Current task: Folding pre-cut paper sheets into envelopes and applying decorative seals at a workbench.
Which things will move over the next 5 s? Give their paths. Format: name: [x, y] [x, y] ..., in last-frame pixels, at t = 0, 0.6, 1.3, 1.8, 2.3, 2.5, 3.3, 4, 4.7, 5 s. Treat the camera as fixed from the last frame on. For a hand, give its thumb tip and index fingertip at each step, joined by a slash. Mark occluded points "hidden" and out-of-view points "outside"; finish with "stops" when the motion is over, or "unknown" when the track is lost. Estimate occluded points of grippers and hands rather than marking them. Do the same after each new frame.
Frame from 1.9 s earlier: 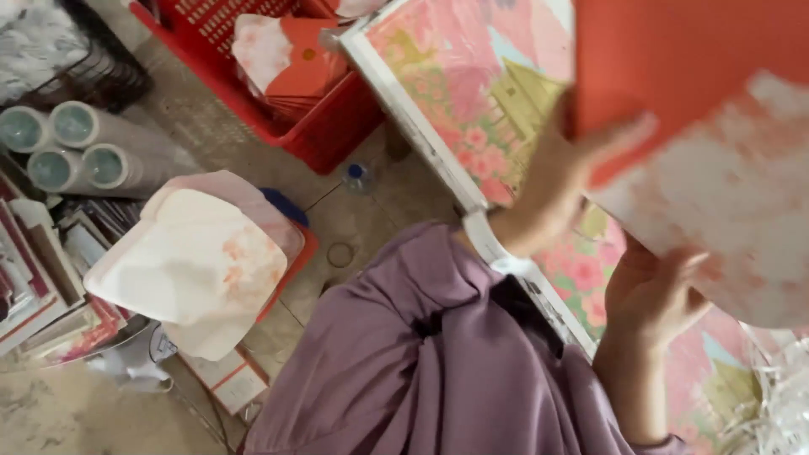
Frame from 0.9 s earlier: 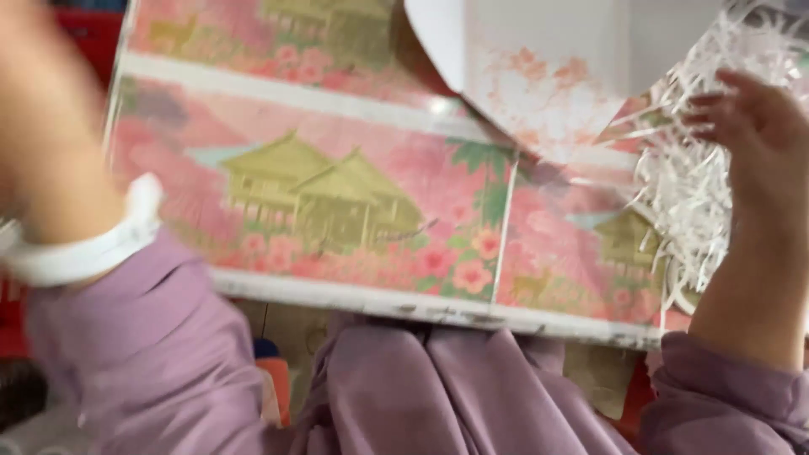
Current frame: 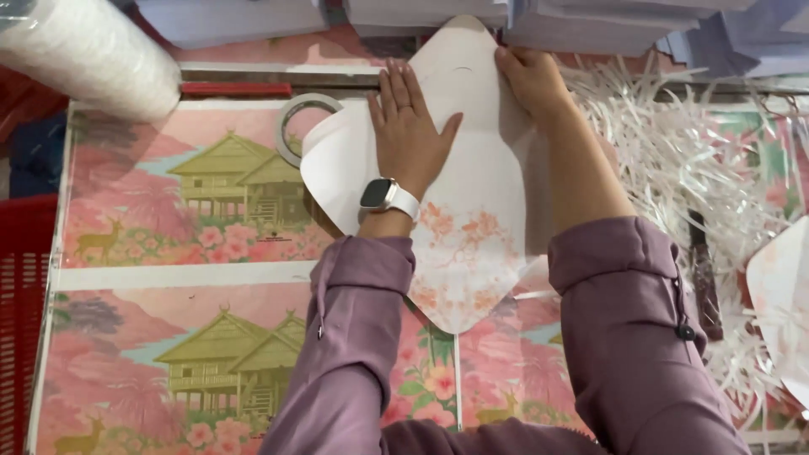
stack of floral envelope sheets: [458, 177] [459, 185] [457, 190] [460, 188] [458, 190] [462, 199] [455, 201] [447, 212] stops
left hand: [460, 112]/[405, 64] [457, 129]/[401, 87] [451, 131]/[394, 93] [451, 135]/[393, 97] [450, 142]/[395, 107] [455, 143]/[399, 107] [454, 149]/[400, 115] [457, 163]/[404, 126] stops
right hand: [501, 54]/[499, 61] [489, 65]/[491, 63] [489, 53]/[490, 55] [478, 65]/[488, 85] [477, 74]/[480, 84] [480, 73]/[482, 75] [480, 80]/[486, 91] [478, 97]/[481, 93] stops

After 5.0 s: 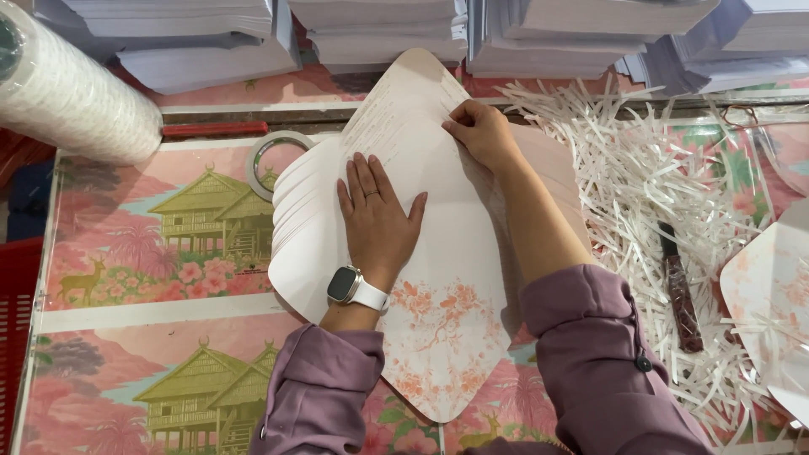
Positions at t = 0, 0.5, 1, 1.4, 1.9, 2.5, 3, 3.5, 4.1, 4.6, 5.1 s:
stack of floral envelope sheets: [430, 236] [432, 236] [432, 236] [431, 234] [428, 231] [433, 240] [432, 243] [436, 257] [442, 265] [442, 270] [439, 273]
right hand: [447, 128]/[450, 124] [447, 127]/[450, 124] [446, 125]/[452, 123] [450, 121]/[455, 118] [447, 199]/[456, 168] [446, 205]/[456, 180] [453, 190]/[458, 173] [455, 192]/[460, 175] [455, 194]/[460, 180] [442, 201]/[456, 185] [446, 197]/[460, 181]

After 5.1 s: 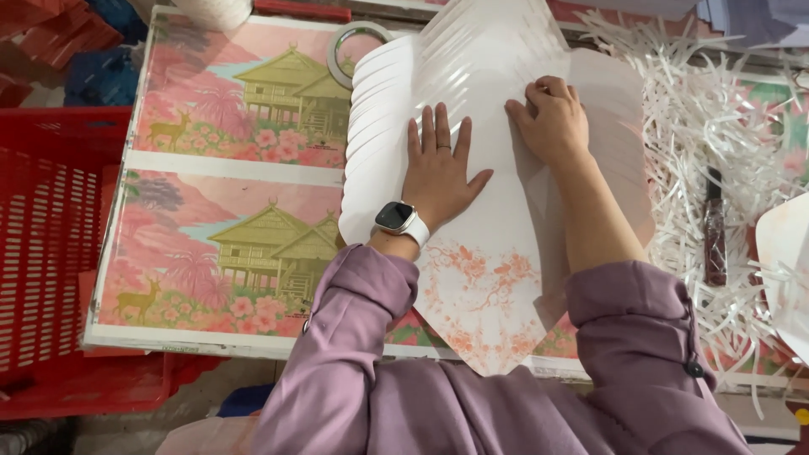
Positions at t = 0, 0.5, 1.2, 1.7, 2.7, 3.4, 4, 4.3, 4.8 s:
stack of floral envelope sheets: [493, 177] [492, 186] [474, 163] [486, 177] [491, 197] [490, 199] [480, 215] [486, 201] [488, 198]
left hand: [491, 172]/[467, 119] [491, 182]/[464, 131] [482, 190]/[454, 137] [490, 199]/[466, 145] [485, 218]/[462, 163] [486, 230]/[463, 176] [490, 170]/[474, 135] [487, 180]/[472, 135] [485, 189]/[470, 142]
right hand: [513, 104]/[526, 96] [514, 99]/[530, 89] [525, 86]/[521, 93] unknown

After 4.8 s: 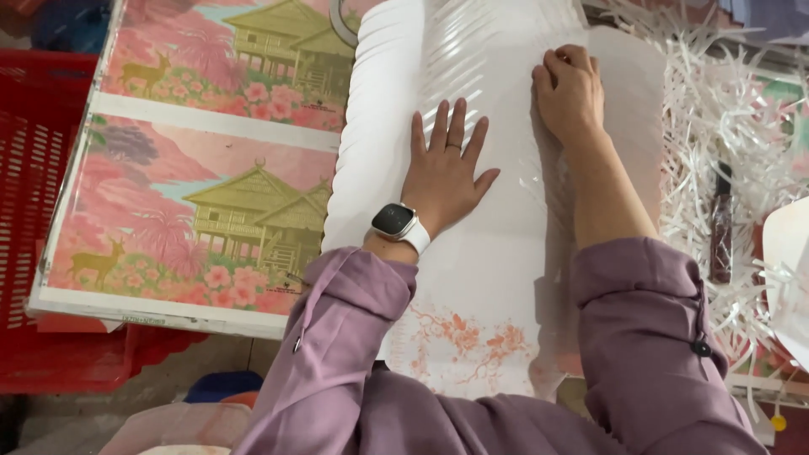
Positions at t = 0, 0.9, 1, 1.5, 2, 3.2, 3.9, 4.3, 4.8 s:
stack of floral envelope sheets: [496, 183] [494, 191] [494, 198] [495, 203] [497, 215] [496, 223] [489, 219] [493, 223] [494, 241]
knife with dark handle: [722, 224] [722, 224] [722, 224] [722, 224] [722, 224] hidden [577, 103] [574, 109] [548, 220]
left hand: [496, 170]/[484, 119] [499, 185]/[486, 132] [498, 190]/[485, 139] [498, 196]/[485, 145] [498, 205]/[484, 153] [500, 206]/[487, 153] [494, 207]/[480, 155] [494, 211]/[482, 158] [499, 213]/[488, 166]
right hand: [542, 69]/[546, 61] [539, 59]/[549, 47] [538, 65]/[546, 56] [533, 60]/[550, 47] [548, 60]/[567, 28] [775, 165]/outside [569, 116]/[569, 119] [574, 116]/[570, 122] [554, 222]/[560, 218]

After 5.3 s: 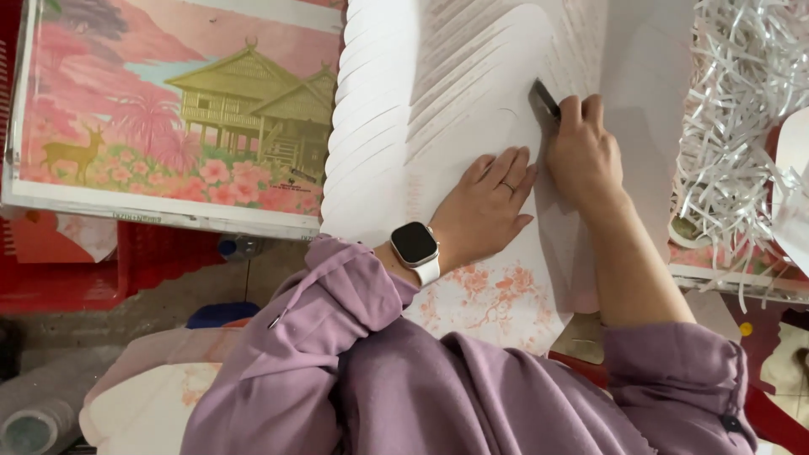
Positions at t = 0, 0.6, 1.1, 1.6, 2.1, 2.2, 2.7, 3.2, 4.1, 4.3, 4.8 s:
stack of floral envelope sheets: [506, 152] [502, 144] [503, 134] [506, 125] [496, 125] [497, 128] [500, 134] [496, 94] [504, 52] [508, 50] [505, 40]
knife with dark handle: [554, 109] [486, 144] [441, 81] [486, 68] hidden hidden hidden outside outside outside outside
left hand: [530, 209]/[531, 172] [530, 215]/[519, 192] [527, 209]/[533, 172] [526, 217]/[537, 164] [523, 215]/[534, 171] [522, 210]/[533, 171] [526, 208]/[538, 168] [519, 131]/[537, 88] [526, 132]/[536, 83] stops
right hand: [561, 130]/[568, 121] [483, 151]/[491, 121] [473, 86]/[448, 39] [471, 69]/[451, 20] outside [559, 66]/[540, 49] [508, 80]/[461, 59] [487, 1]/outside outside outside outside

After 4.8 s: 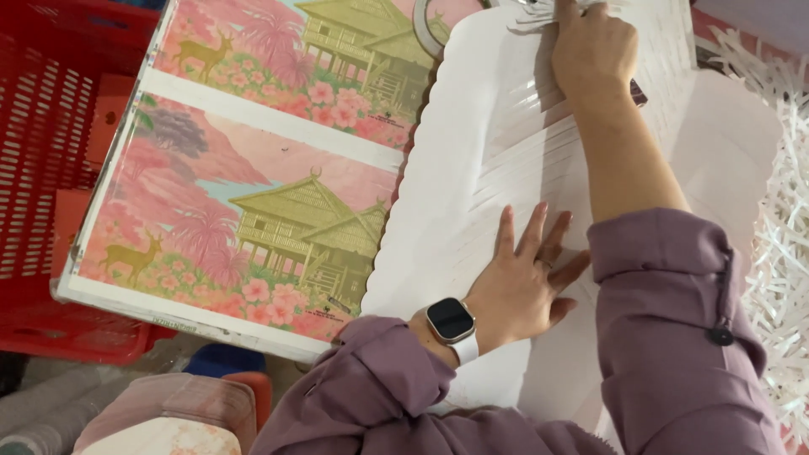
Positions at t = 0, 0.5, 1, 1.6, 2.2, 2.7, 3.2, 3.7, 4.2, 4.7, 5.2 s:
stack of floral envelope sheets: [566, 209] [554, 230] [551, 303] [557, 298] [548, 291] [552, 284] [559, 286] [560, 266] [569, 247] [574, 215] [575, 243]
knife with dark handle: [636, 91] [713, 196] hidden hidden hidden hidden [589, 281] [627, 179] hidden hidden hidden
left hand: [575, 304]/[591, 256] [571, 289]/[589, 244] [581, 295]/[599, 247] [578, 291]/[592, 240] [569, 290]/[585, 239] [586, 304]/[598, 246] [566, 292]/[583, 245] [582, 304]/[592, 254] [584, 306]/[604, 257] [586, 297]/[603, 248] [589, 304]/[598, 253]
right hand: [569, 28]/[568, 7] [787, 115]/[782, 123] [593, 371]/[623, 324] [674, 268]/[679, 245] [588, 298]/[606, 295] [782, 332]/outside [601, 304]/[614, 258] [605, 216]/[638, 177] [653, 147]/[673, 99] [672, 81]/[689, 43] outside

